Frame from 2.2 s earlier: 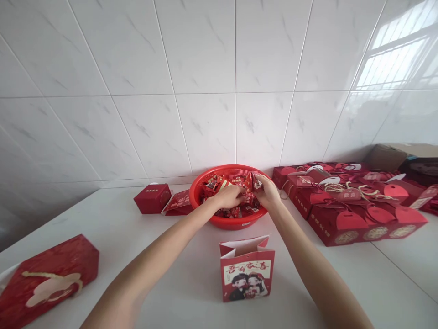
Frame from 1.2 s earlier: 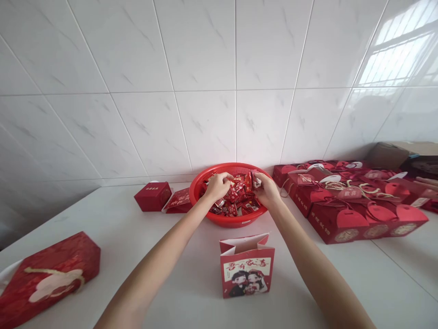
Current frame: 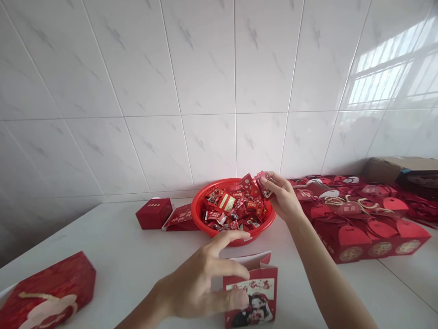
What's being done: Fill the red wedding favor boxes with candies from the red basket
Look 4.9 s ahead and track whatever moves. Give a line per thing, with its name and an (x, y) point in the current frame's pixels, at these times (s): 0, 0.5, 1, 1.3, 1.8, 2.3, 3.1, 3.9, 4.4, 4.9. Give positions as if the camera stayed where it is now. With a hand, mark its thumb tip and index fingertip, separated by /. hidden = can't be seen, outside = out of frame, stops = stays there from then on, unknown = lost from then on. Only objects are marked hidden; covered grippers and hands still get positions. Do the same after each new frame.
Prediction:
red paper gift bag with cartoon wedding couple: (252, 293) (236, 258) (237, 264) (238, 264) (236, 267) stops
handful of red wrapped candies: (259, 186) (254, 197) (238, 220) (237, 225) (236, 230) (234, 236) (236, 237) (236, 234) (236, 239) (236, 240)
left hand: (245, 294)/(249, 278) (228, 239)/(233, 231) (235, 255)/(237, 229) (236, 260)/(236, 224) (236, 260)/(238, 228) (236, 260)/(237, 231) (236, 258)/(236, 235) (236, 260)/(237, 234) (236, 259)/(236, 241) (236, 259)/(236, 239)
right hand: (260, 180)/(262, 181) (255, 190)/(254, 190) (240, 219)/(241, 220) (237, 230)/(235, 231) (233, 229)/(233, 233) (233, 230)/(231, 239) (233, 223)/(234, 234) (233, 218)/(230, 224) (234, 223)/(226, 228) (234, 228)/(224, 233)

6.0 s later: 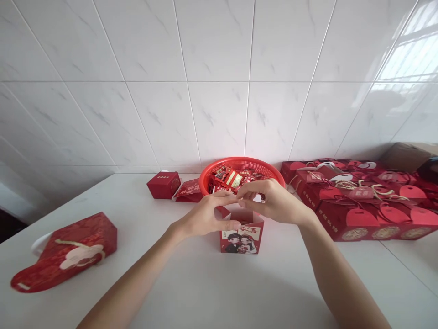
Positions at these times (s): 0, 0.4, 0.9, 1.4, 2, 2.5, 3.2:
red paper gift bag with cartoon wedding couple: (241, 233) (242, 231) (239, 217) (238, 217) (240, 215) (238, 212) (288, 165)
left hand: (241, 225)/(246, 202) (238, 219)/(245, 203) (222, 187)/(219, 168) (222, 191)/(223, 180) (222, 188)/(223, 177) (221, 185)/(223, 189) (226, 193)/(230, 194)
right hand: (242, 200)/(237, 203) (252, 190)/(249, 178) (245, 190)/(241, 188) (249, 178)/(248, 187) (249, 174)/(254, 187) (250, 176)/(251, 187) (330, 142)/(325, 151)

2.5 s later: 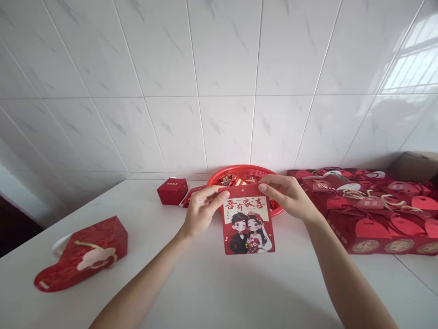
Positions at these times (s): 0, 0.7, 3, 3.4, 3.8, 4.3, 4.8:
red paper gift bag with cartoon wedding couple: (247, 220) (295, 177) hidden hidden outside stops
small red favor box with rounded flaps: (172, 191) (172, 191) (175, 192) (188, 170) (244, 218) (232, 248) (235, 261)
left hand: (230, 194)/(231, 198) (234, 202)/(237, 203) (187, 188)/(171, 178) (189, 181)/(169, 148) (237, 249)/(240, 200) (226, 214)/(222, 232) (237, 238)/(242, 225)
right hand: (258, 185)/(259, 196) (332, 156)/(328, 164) unknown

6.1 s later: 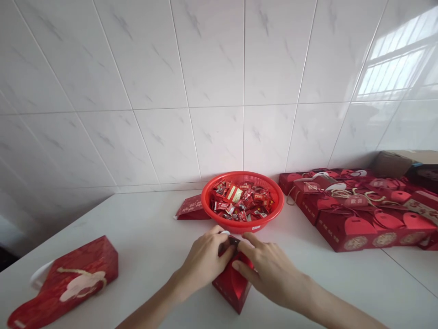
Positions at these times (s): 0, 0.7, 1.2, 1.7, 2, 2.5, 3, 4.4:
small red favor box with rounded flaps: (233, 278) (234, 279) (236, 278) (231, 264) (237, 269) (237, 267) stops
left hand: (229, 245)/(230, 255) (231, 260)/(237, 241) (217, 298)/(228, 232) (216, 275)/(227, 241) (227, 275)/(237, 242) (227, 236)/(220, 238) (218, 217)/(216, 227) (248, 223)/(252, 221)
right hand: (238, 262)/(241, 262) (249, 286)/(240, 247) unknown

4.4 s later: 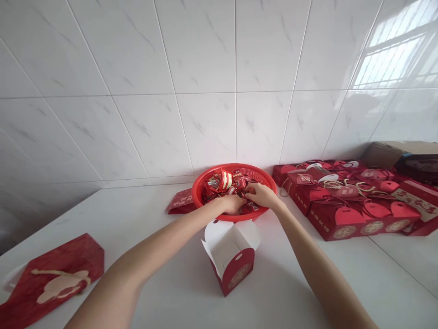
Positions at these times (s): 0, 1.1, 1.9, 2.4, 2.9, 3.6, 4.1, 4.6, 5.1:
bunch of red and white wrapped candies: (244, 193) (243, 191) (242, 188) (237, 190) (237, 189) (259, 180) stops
left hand: (240, 215)/(244, 213) (238, 210)/(245, 203) (243, 190)/(243, 184) (241, 200)/(245, 187) (242, 199)/(244, 183) (250, 205)/(254, 201) (248, 215)/(253, 206) (256, 210)/(260, 205) (254, 210)/(257, 210)
right hand: (246, 195)/(245, 195) (245, 189)/(245, 190) (240, 191)/(241, 184) (233, 191)/(240, 190) (232, 194)/(238, 194) (259, 170)/(259, 174) (259, 172)/(264, 175) stops

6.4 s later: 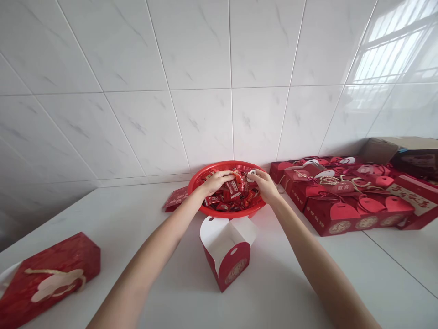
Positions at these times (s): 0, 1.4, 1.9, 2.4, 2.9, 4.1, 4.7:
left hand: (237, 177)/(240, 176) (235, 181)/(244, 174) (233, 185)/(240, 186) (247, 210)/(242, 202) (241, 212)/(242, 210) (230, 184)/(241, 178) (241, 211)/(238, 208)

